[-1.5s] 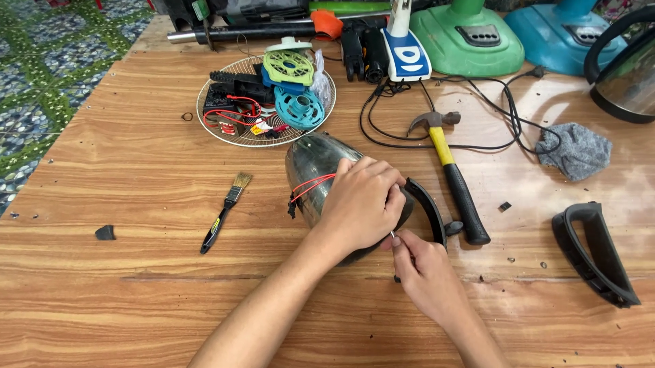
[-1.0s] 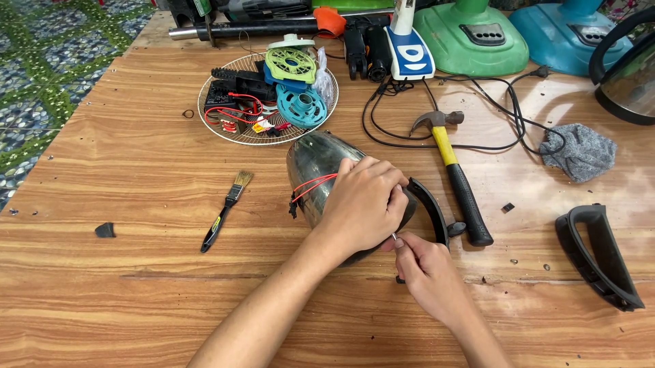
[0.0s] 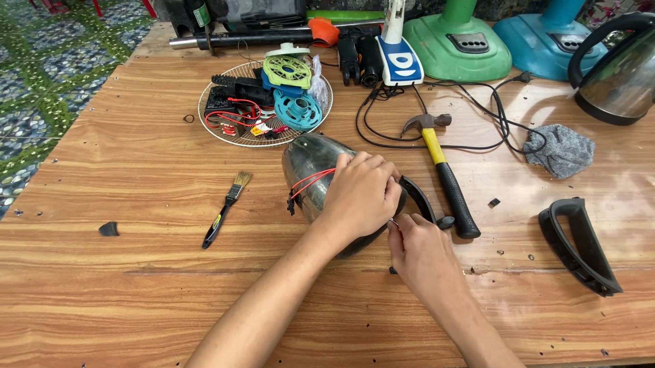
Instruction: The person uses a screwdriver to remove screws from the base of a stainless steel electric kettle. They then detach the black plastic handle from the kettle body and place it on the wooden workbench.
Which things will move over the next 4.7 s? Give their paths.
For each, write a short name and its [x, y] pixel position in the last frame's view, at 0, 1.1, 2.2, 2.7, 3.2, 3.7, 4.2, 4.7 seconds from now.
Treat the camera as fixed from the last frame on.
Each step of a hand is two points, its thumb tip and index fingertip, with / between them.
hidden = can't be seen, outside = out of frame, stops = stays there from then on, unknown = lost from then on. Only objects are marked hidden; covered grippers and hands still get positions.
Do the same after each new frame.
small metal screwdriver: [397, 227] [442, 237] [407, 236] hidden hidden hidden hidden hidden
right hand: [393, 229]/[394, 231] [399, 225]/[403, 222] [396, 229]/[403, 230] [393, 222]/[396, 244] [394, 226]/[398, 235] [397, 225]/[398, 236] [397, 224]/[396, 237] [396, 224]/[402, 241]

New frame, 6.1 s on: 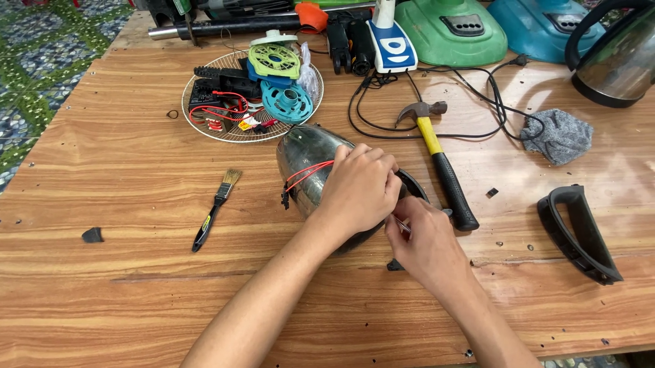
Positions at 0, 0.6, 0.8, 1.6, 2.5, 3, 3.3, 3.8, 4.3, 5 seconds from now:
small metal screwdriver: [405, 228] hidden hidden hidden hidden [564, 303] [552, 288] [492, 267] [527, 276] [514, 269]
right hand: [391, 216]/[393, 219] [394, 225]/[396, 223] [386, 223]/[392, 222] [384, 222]/[395, 228] [566, 253]/[560, 286] [562, 275]/[545, 299] [528, 268]/[526, 285] [476, 264]/[481, 266] [504, 277]/[503, 268] [507, 276]/[494, 259]

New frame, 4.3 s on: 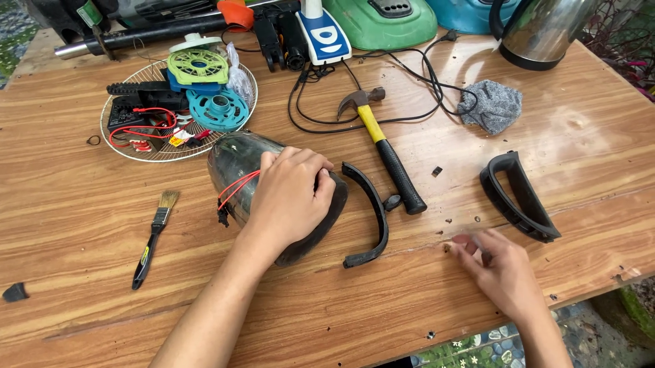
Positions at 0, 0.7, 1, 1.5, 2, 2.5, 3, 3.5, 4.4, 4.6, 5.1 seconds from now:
stainless steel kettle body with red wires: [272, 193] [270, 197] [271, 196] [272, 195] [273, 195] [271, 195] [273, 193] [256, 202] [232, 222] [234, 221] [235, 215]
small metal screwdriver: [474, 248] [462, 243] [458, 247] [452, 250] [460, 236] [493, 197] [373, 253] [358, 267] [334, 283] [336, 278] [338, 278]
left hand: [325, 170]/[330, 173] [324, 174]/[328, 174] [325, 173]/[329, 174] [325, 174]/[329, 173] [326, 173]/[330, 173] [326, 172]/[330, 172] [325, 172]/[329, 174] [302, 225]/[295, 189] [272, 244]/[263, 213] [278, 240]/[270, 210] [289, 235]/[283, 207]
right hand: [454, 253]/[453, 244] [456, 252]/[444, 237] [443, 247]/[447, 244] [445, 254]/[456, 250] [458, 239]/[460, 240] [467, 202]/[469, 201] [374, 269]/[368, 253] [359, 277]/[364, 269] [341, 296]/[335, 280] [344, 291]/[340, 276] [337, 288]/[340, 271]

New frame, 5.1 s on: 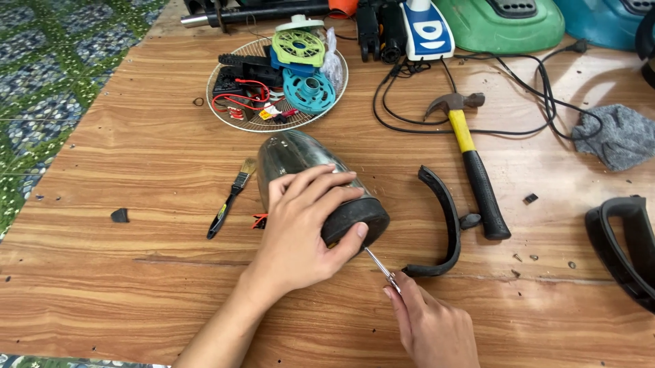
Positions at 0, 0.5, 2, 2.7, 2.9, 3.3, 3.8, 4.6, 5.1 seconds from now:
stainless steel kettle body with red wires: [315, 194] [311, 193] [301, 187] [308, 188] stops
small metal screwdriver: [393, 282] [397, 276] [404, 266] [402, 267] [400, 266] [399, 267] [395, 265] [386, 260] [384, 260]
right hand: [390, 292]/[397, 276] [397, 292]/[400, 279] [400, 267]/[419, 279] [394, 274]/[411, 276] [396, 265]/[405, 278] [390, 266]/[402, 272] [388, 259]/[392, 279] [382, 257]/[374, 275] [381, 260]/[382, 282]

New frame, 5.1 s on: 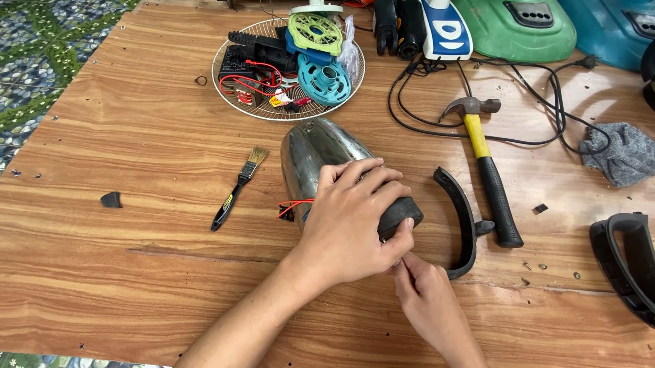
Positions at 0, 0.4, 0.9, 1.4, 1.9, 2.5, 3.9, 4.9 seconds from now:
small metal screwdriver: [403, 265] hidden hidden hidden hidden hidden [413, 278] [404, 267]
right hand: [400, 264]/[400, 287] [404, 263]/[398, 283] [406, 264]/[409, 287] [404, 263]/[403, 284] [406, 262]/[404, 286] [404, 263]/[400, 280] [399, 263]/[397, 267] [393, 256]/[396, 254]

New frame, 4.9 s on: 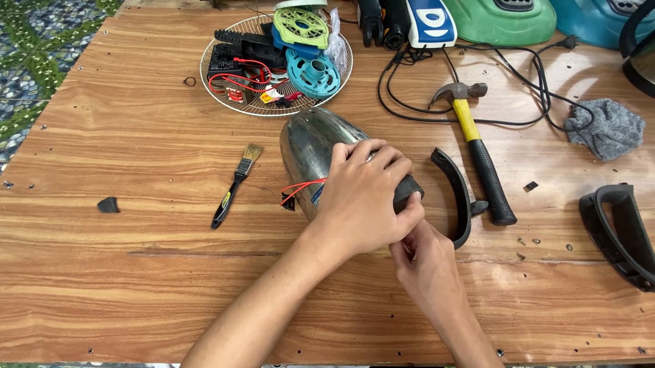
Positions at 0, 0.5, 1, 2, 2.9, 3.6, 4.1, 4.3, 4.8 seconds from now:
small metal screwdriver: [407, 249] [408, 249] [410, 250] [408, 248] [409, 244] [409, 241] [408, 241] [407, 240] [489, 246]
right hand: [396, 240]/[398, 237] [394, 243]/[397, 234] [399, 239]/[403, 247] [391, 241]/[398, 241] [394, 237]/[402, 248] [400, 235]/[399, 245] [396, 232]/[394, 244] [391, 232]/[397, 217] [480, 254]/[478, 257]

